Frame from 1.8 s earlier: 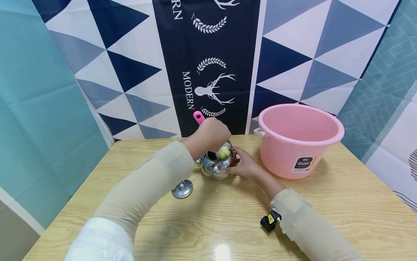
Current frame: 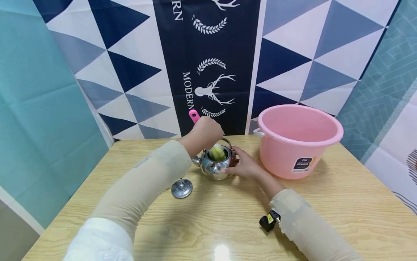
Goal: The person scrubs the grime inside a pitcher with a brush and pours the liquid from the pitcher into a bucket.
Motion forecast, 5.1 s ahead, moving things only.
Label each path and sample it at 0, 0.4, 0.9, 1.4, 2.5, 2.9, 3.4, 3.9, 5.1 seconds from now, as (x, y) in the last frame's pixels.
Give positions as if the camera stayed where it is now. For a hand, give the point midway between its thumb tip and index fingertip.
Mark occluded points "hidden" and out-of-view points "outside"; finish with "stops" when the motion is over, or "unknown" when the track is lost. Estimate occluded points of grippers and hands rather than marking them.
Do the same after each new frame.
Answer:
sponge brush with pink handle: (207, 135) (212, 135) (213, 137) (208, 139) (203, 136) (209, 135) (215, 138) (210, 143) (206, 135)
left hand: (214, 140) (222, 141) (224, 146) (217, 150) (210, 141) (218, 139) (226, 145) (223, 152) (213, 139)

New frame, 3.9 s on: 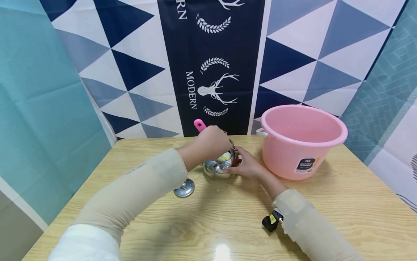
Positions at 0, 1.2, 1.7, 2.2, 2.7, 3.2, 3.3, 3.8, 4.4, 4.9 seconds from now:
sponge brush with pink handle: (213, 142) (208, 134) (216, 135) (215, 138) (211, 140) (207, 137) (207, 136) (212, 134) (217, 137) (216, 140)
left hand: (225, 152) (216, 138) (226, 140) (225, 146) (220, 150) (215, 143) (215, 142) (220, 138) (227, 143) (227, 149)

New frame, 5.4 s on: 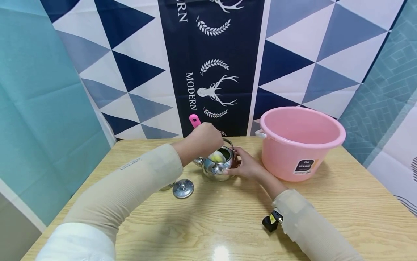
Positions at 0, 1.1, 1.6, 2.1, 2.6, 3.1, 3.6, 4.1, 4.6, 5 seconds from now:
sponge brush with pink handle: (207, 140) (215, 138) (211, 138) (208, 136) (211, 135) (214, 136) (209, 137) (207, 137) (204, 133) (200, 128)
left hand: (216, 148) (224, 145) (219, 148) (216, 144) (218, 140) (220, 144) (215, 145) (211, 144) (208, 139) (206, 135)

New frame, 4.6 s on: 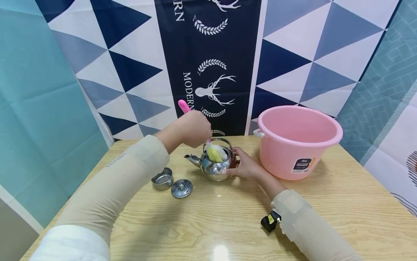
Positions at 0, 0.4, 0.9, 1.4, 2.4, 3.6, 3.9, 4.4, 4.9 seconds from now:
sponge brush with pink handle: (202, 133) (198, 128) (196, 126) (190, 126) (177, 138) (175, 151) (177, 154) stops
left hand: (207, 139) (204, 135) (200, 131) (196, 130) (186, 142) (183, 152) (184, 156) (184, 160) (183, 161)

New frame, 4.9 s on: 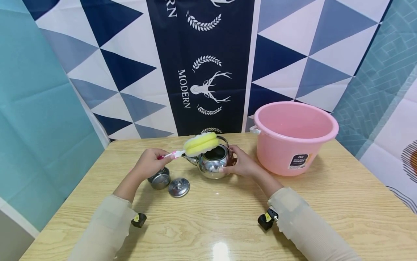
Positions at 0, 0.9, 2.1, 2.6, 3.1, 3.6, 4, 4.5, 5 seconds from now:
sponge brush with pink handle: (173, 156) (173, 159) (172, 157) (165, 157) (147, 160) (127, 168) (125, 173) (123, 177) (125, 178)
left hand: (179, 160) (181, 164) (179, 163) (173, 163) (157, 166) (139, 172) (134, 177) (133, 181) (133, 181)

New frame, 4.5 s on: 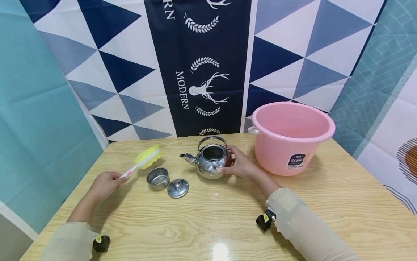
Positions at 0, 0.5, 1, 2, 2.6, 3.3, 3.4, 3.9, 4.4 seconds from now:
sponge brush with pink handle: (122, 178) (124, 179) (125, 182) (153, 157) stops
left hand: (132, 182) (132, 182) (133, 187) (149, 173) (168, 176) (173, 180) (173, 181) (175, 178) (184, 166)

